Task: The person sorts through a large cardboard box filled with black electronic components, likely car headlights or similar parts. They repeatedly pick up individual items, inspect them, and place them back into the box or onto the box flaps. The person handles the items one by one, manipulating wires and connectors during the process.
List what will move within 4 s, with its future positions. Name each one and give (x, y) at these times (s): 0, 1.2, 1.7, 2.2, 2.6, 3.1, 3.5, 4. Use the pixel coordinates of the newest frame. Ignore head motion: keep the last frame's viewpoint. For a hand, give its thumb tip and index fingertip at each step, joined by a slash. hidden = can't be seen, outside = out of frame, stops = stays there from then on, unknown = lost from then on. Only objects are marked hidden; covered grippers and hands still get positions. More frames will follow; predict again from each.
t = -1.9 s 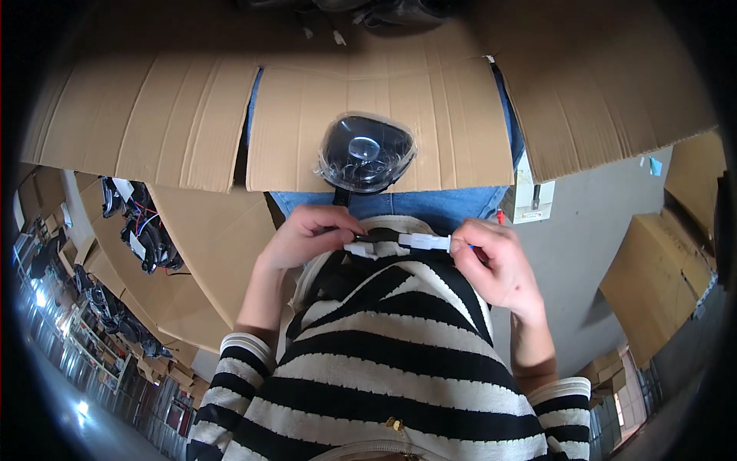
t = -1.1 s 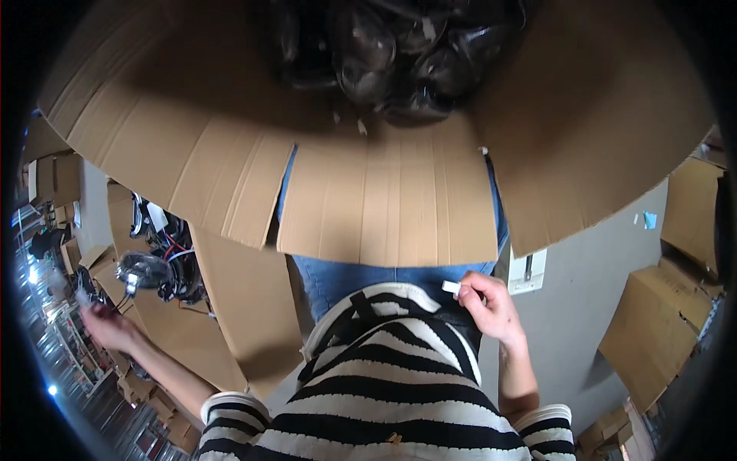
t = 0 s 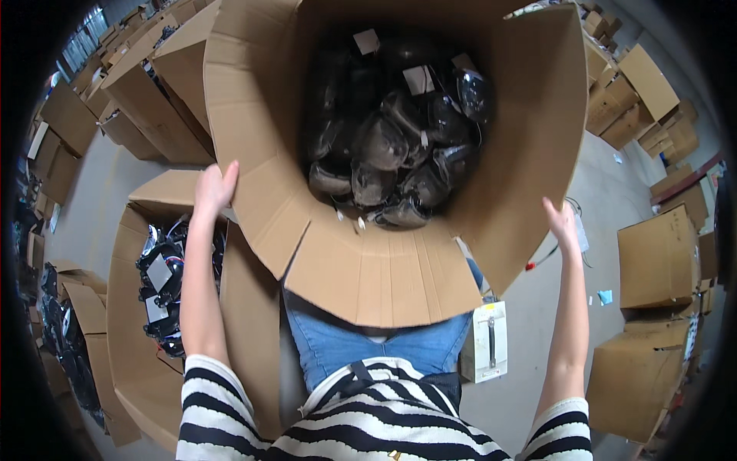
large cardboard box: (391, 144) (378, 204) (381, 238) stops
white test plug with wires: (564, 210) hidden (493, 349) (433, 364) (414, 358) (375, 330) (375, 319) (411, 321)
black headlight with wires: hidden (331, 250) (316, 256) (411, 288) (347, 287) (351, 273) stops
left hand: (232, 166)/(223, 177) (279, 266)/(274, 266) (349, 265)/(348, 265) (360, 271)/(377, 269) (275, 275)/(282, 268) (356, 315)/(362, 296) (348, 324)/(365, 294) (352, 319)/(358, 311)
right hand: (542, 201)/(544, 204) (530, 266)/(530, 269) (501, 348)/(502, 335) (444, 365)/(442, 362) (426, 361)/(426, 359) (387, 332)/(386, 331) (385, 322)/(386, 321) (416, 323)/(417, 325)

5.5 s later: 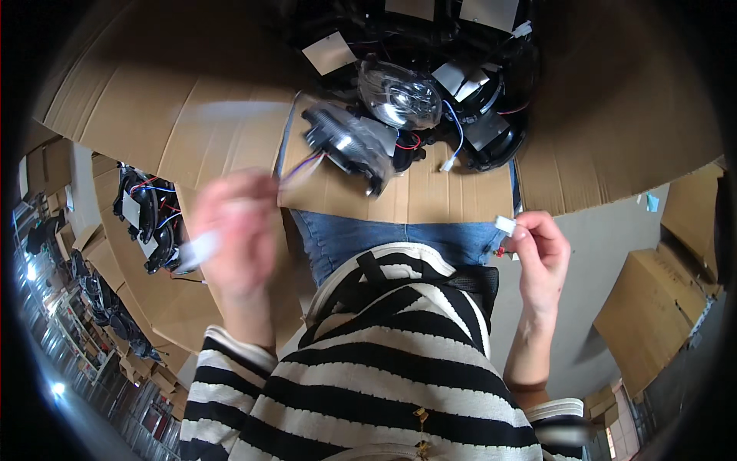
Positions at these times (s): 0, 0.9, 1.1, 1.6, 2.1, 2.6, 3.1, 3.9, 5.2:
white test plug with wires: (506, 225) (470, 247) (472, 249) (457, 251) (450, 254) (442, 260) (442, 258) (416, 261) (416, 250)
black headlight with wires: (349, 148) (132, 211) stops
black headlight with wires: (394, 145) (392, 146) (362, 140) (367, 149) (368, 164) (369, 158) (370, 158) (369, 156) (375, 165)
left hand: (222, 227)/(238, 208) (387, 162)/(378, 146) (399, 149)/(393, 147) (347, 129)/(353, 143) (327, 173)/(327, 174) (347, 124)/(330, 121) (332, 117)/(332, 114) (366, 230)/(384, 254) (396, 239)/(386, 262)
right hand: (511, 231)/(508, 230) (484, 248)/(484, 249) (484, 253)/(484, 253) (471, 253)/(472, 251) (465, 254)/(466, 255) (456, 261)/(458, 260) (458, 260)/(459, 259) (429, 260)/(428, 258) (431, 252)/(431, 251)

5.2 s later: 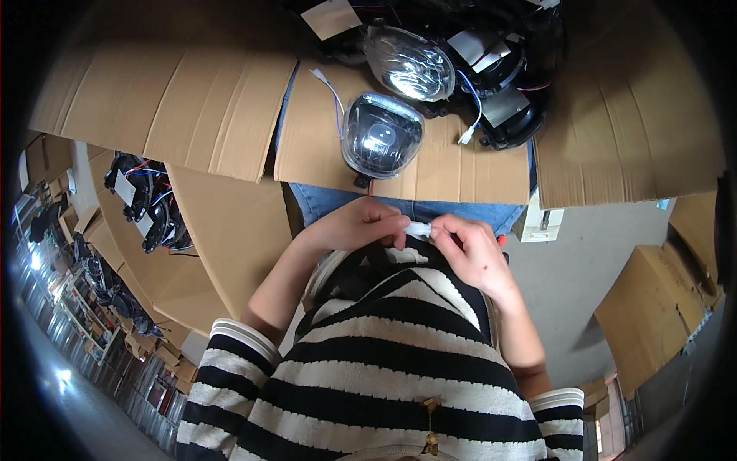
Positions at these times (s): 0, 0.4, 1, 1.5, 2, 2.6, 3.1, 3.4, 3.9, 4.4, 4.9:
white test plug with wires: (424, 230) (442, 244) (434, 248) (424, 238) (431, 226) (422, 222) (469, 226) (465, 227) (465, 232) (476, 237) (473, 257)
black headlight with wires: (382, 136) (379, 129) (394, 142) (402, 140) (401, 139) (401, 138) (375, 119) (123, 227) (157, 232) stops
black headlight with wires: (411, 65) (411, 65) (411, 65) (411, 65) (411, 65) (411, 65) (411, 65) (411, 65) (411, 65) (406, 77) (466, 184)
left hand: (403, 218)/(391, 242) (334, 94)/(336, 87) (375, 215)/(393, 207) (390, 215)/(405, 210) (389, 208)/(403, 202) (388, 210)/(395, 216) (230, 223)/(253, 209) (58, 333)/(55, 320) (316, 111)/(304, 75) (442, 109)/(440, 89) (443, 185)/(445, 179)
right hand: (440, 234)/(439, 233) (462, 249)/(464, 250) (451, 257)/(450, 254) (439, 249)/(439, 245) (448, 238)/(449, 234) (440, 230)/(442, 229) (481, 234)/(478, 235) (481, 234)/(478, 236) (481, 240)/(481, 241) (489, 245)/(488, 245) (490, 263)/(489, 263)

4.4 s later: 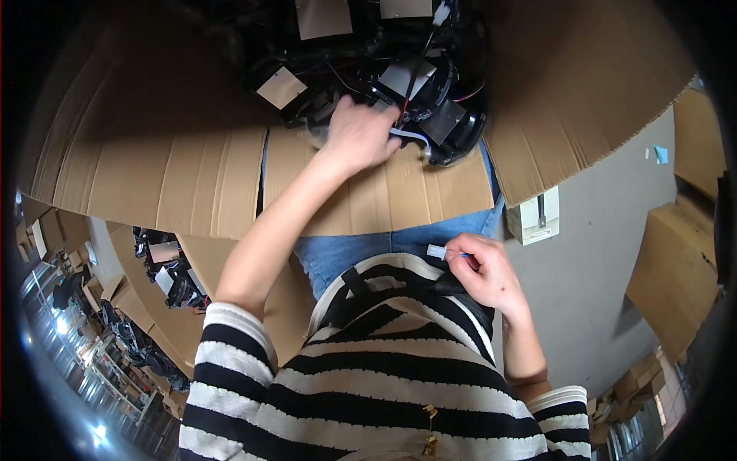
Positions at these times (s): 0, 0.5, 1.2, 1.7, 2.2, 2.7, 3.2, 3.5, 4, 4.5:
white test plug with wires: (438, 251) (432, 270) (456, 269) (425, 271) (434, 240) (470, 269) (458, 246) (454, 230) (436, 276) (422, 284)
black headlight with wires: (351, 124) (402, 207) (345, 204) (361, 205) (358, 178) (347, 182) (361, 181) (351, 182) (143, 285) (170, 300)
left hand: (390, 143)/(384, 126) (383, 213)/(383, 208) (389, 271)/(409, 248) (401, 275)/(397, 274) (421, 234)/(416, 242) (381, 244)/(400, 233) (376, 254)/(393, 249) (370, 242)/(384, 235) (90, 360)/(85, 351) (297, 107)/(290, 84)
right hand: (452, 256)/(452, 256) (450, 273)/(451, 273) (465, 273)/(466, 270) (443, 274)/(447, 273) (449, 245)/(452, 243) (480, 270)/(480, 261) (475, 251)/(481, 250) (476, 232)/(479, 233) (455, 277)/(453, 269) (443, 282)/(441, 276)

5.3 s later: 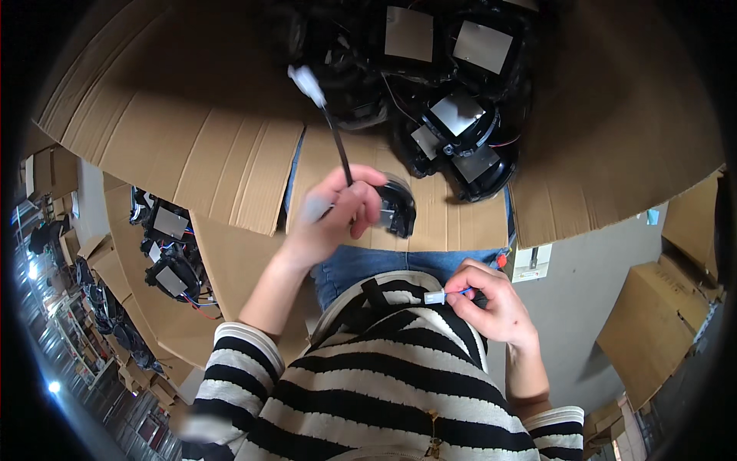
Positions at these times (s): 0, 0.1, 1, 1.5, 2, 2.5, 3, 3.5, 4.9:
white test plug with wires: (435, 297) (433, 300) (435, 279) (489, 315) (487, 293) (530, 288) (491, 299) (481, 301) hidden
black headlight with wires: (389, 207) (379, 200) (370, 203) (389, 219) (380, 220) (300, 261) (168, 274) stops
black headlight with wires: (409, 35) (409, 35) (409, 35) (409, 35) (409, 35) (409, 35) (409, 35) (403, 38) (382, 220)
left hand: (362, 190)/(379, 185) (380, 207)/(395, 196) (394, 264)/(429, 216) (390, 282)/(410, 270) (395, 289)/(413, 279) (149, 347)/(148, 319) (172, 232)/(148, 220) (429, 5)/outside (410, 302)/(421, 295)
right hand: (451, 300)/(451, 294) (450, 301)/(451, 295) (453, 286)/(462, 285) (498, 315)/(504, 311) (503, 297)/(509, 298) (534, 291)/(537, 293) (504, 302)/(505, 300) (495, 306)/(495, 302) (517, 302)/(519, 295)

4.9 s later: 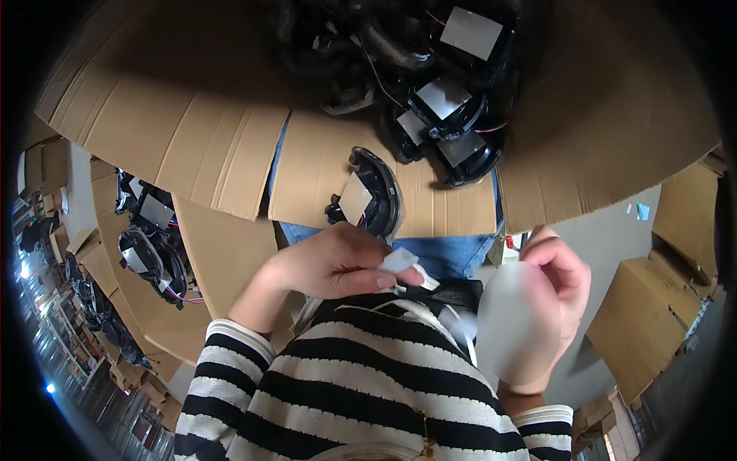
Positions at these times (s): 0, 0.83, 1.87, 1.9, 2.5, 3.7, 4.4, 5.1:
white test plug with wires: hidden (425, 281) (471, 265) (472, 264) (511, 258) (469, 272) (436, 299) (435, 270)
black headlight with wires: (364, 196) (374, 213) (374, 182) (373, 183) (180, 214) (148, 257) stops
black headlight with wires: (471, 33) (471, 33) (471, 33) (471, 33) (471, 33) (465, 47) (380, 180) (363, 177)
left hand: (393, 281)/(405, 275) (396, 297)/(402, 309) (372, 251)/(388, 239) (373, 248)/(388, 236) (65, 306)/(63, 280) (445, 12)/(444, 19) (389, 186)/(395, 176) (384, 243)/(419, 208)
right hand: (506, 282)/(508, 274) (448, 281)/(454, 275) (491, 270)/(494, 272) (492, 267)/(494, 269) (519, 263)/(517, 265) (482, 277)/(481, 278) (453, 301)/(455, 300) (446, 276)/(447, 275)

